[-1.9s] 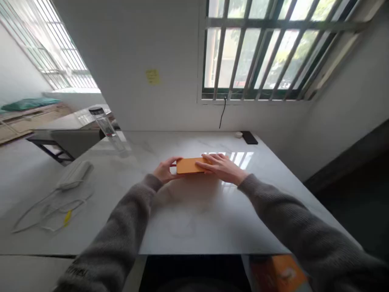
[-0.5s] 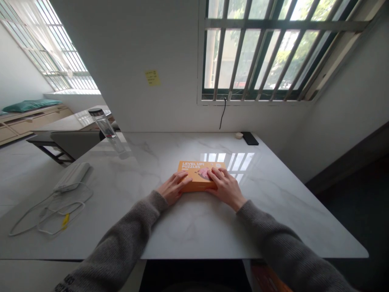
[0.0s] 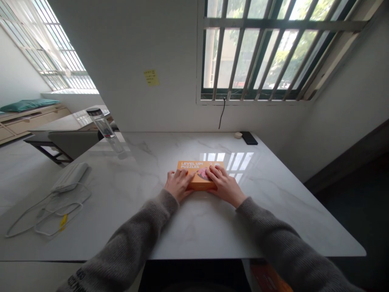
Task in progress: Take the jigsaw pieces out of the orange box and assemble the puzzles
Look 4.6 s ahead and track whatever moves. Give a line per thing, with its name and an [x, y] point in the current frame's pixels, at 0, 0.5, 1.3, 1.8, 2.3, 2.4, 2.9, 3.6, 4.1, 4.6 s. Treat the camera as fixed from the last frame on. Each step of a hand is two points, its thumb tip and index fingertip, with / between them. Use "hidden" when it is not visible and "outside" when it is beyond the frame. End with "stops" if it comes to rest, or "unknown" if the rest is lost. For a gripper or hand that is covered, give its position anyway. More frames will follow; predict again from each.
orange puzzle box: [200, 175] [201, 174] [200, 168] stops
left hand: [191, 189]/[194, 173] [197, 187]/[204, 167] [177, 179]/[178, 170] [174, 176]/[175, 169] [175, 180]/[176, 174] [175, 180]/[176, 175] [175, 180]/[175, 175] [174, 180]/[175, 176] [174, 175]/[173, 177] [173, 179]/[175, 170]
right hand: [209, 189]/[206, 171] [209, 187]/[207, 172] [220, 182]/[221, 164] [219, 176]/[219, 159] [221, 183]/[218, 172] [221, 183]/[218, 172] [224, 178]/[221, 176] [222, 174]/[221, 177] [224, 171]/[225, 179] [228, 168]/[223, 164]

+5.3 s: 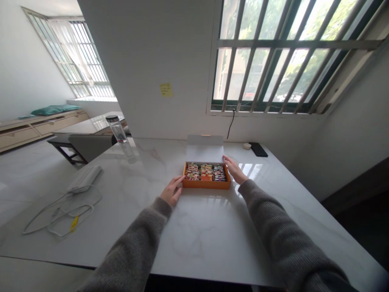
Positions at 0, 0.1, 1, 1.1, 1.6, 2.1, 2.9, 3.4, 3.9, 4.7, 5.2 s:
stack of red and mint green jigsaw pieces: [193, 172] [193, 172] [193, 172] [193, 172] [193, 172] [196, 172] [197, 172] [209, 202] [205, 207] [177, 200] [176, 199]
left hand: [180, 189]/[186, 176] [180, 188]/[186, 176] [182, 189]/[186, 176] [183, 187]/[185, 176] [196, 177]/[198, 168] [194, 181]/[201, 168] [191, 179]/[199, 165] [200, 210]/[214, 189] [201, 213]/[209, 198] [168, 207]/[181, 194] [170, 202]/[181, 187]
right hand: [225, 160]/[221, 155] [223, 161]/[220, 157] [218, 188]/[214, 178] stops

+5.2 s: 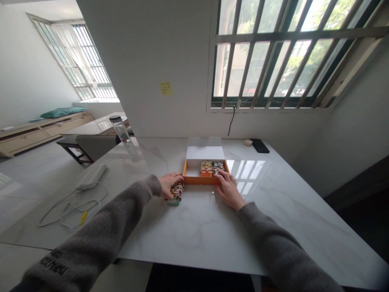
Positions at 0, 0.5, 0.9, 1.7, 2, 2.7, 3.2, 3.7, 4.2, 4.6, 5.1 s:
stack of orange and yellow jigsaw pieces: [207, 169] [207, 169] [207, 167] [201, 161] [205, 175] [210, 199] [209, 194] [204, 197] [201, 200] stops
left hand: [172, 198]/[183, 183] [194, 176]/[198, 171] [207, 177]/[207, 161] [200, 167]/[205, 151] [204, 186]/[211, 159] [206, 213]/[209, 183] [204, 207]/[207, 182] [204, 199]/[210, 188] [185, 174]/[190, 171] [181, 168]/[183, 165] [184, 171]/[186, 164]
right hand: [218, 186]/[214, 176] [216, 185]/[214, 175] [216, 184]/[214, 175] [216, 184]/[214, 175] [214, 191]/[221, 168] [213, 209]/[209, 184] [210, 199]/[213, 179] [206, 200]/[206, 179] [225, 185]/[221, 177] [226, 180]/[224, 179] [225, 174]/[223, 173]

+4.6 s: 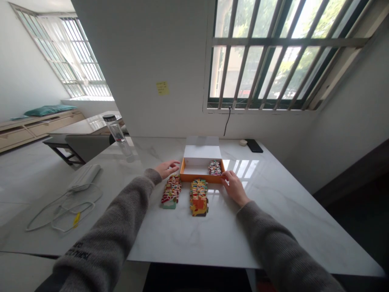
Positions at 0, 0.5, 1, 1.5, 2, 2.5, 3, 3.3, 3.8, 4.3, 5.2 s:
stack of dark teal and purple jigsaw pieces: [215, 168] [215, 168] [215, 168] [209, 159] [208, 160] [209, 161] [210, 161] [210, 161] [210, 161] [210, 163] [221, 179]
right hand: [223, 179]/[221, 178] [221, 173]/[220, 172] [215, 159]/[211, 157] [213, 159]/[211, 156] [210, 162]/[210, 158] [211, 160]/[210, 157] [208, 166]/[211, 160] [211, 170]/[209, 159] [208, 169]/[207, 162] [213, 171]/[204, 162] [222, 190]/[208, 169]

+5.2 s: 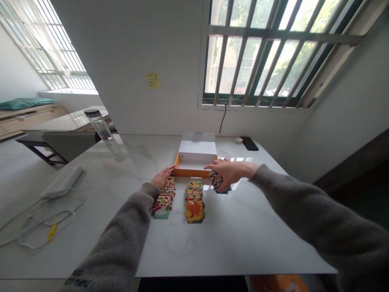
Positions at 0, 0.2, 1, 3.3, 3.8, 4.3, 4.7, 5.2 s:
orange puzzle box: [197, 163] [197, 163] [197, 163] [198, 158] [195, 164] [193, 161] [190, 164] [188, 164]
stack of dark teal and purple jigsaw pieces: [219, 182] [222, 199] [220, 205] stops
left hand: [171, 170]/[175, 166] [171, 170]/[176, 166] [172, 171]/[176, 166] [171, 172]/[173, 163] [174, 177]/[170, 157] [168, 171]/[162, 154] [165, 166]/[160, 156] [165, 167]/[158, 156]
right hand: [220, 192]/[204, 170] [223, 212]/[205, 187] [222, 218]/[202, 191] [213, 144]/[212, 147] unknown

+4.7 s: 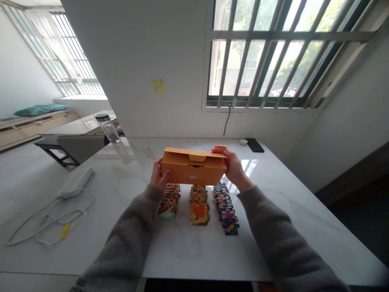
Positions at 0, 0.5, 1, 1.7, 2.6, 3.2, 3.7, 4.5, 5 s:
orange puzzle box: [194, 166] [193, 166] [192, 167] [194, 168] [190, 167] [188, 172] [204, 161] [234, 155] [242, 166]
left hand: [170, 168]/[165, 158] [170, 170]/[163, 158] [168, 169]/[163, 156] [173, 174]/[166, 159] [183, 174]/[173, 160] [168, 174]/[177, 163] [188, 175]/[186, 163] [194, 180]/[196, 171] [193, 181]/[196, 176]
right hand: [225, 149]/[215, 148] [206, 161]/[199, 155] [207, 160]/[199, 155] [200, 172]/[194, 156] [192, 178]/[187, 158] [218, 170]/[211, 164] [222, 171]/[220, 165] [248, 168]/[243, 163] [256, 171]/[253, 169]

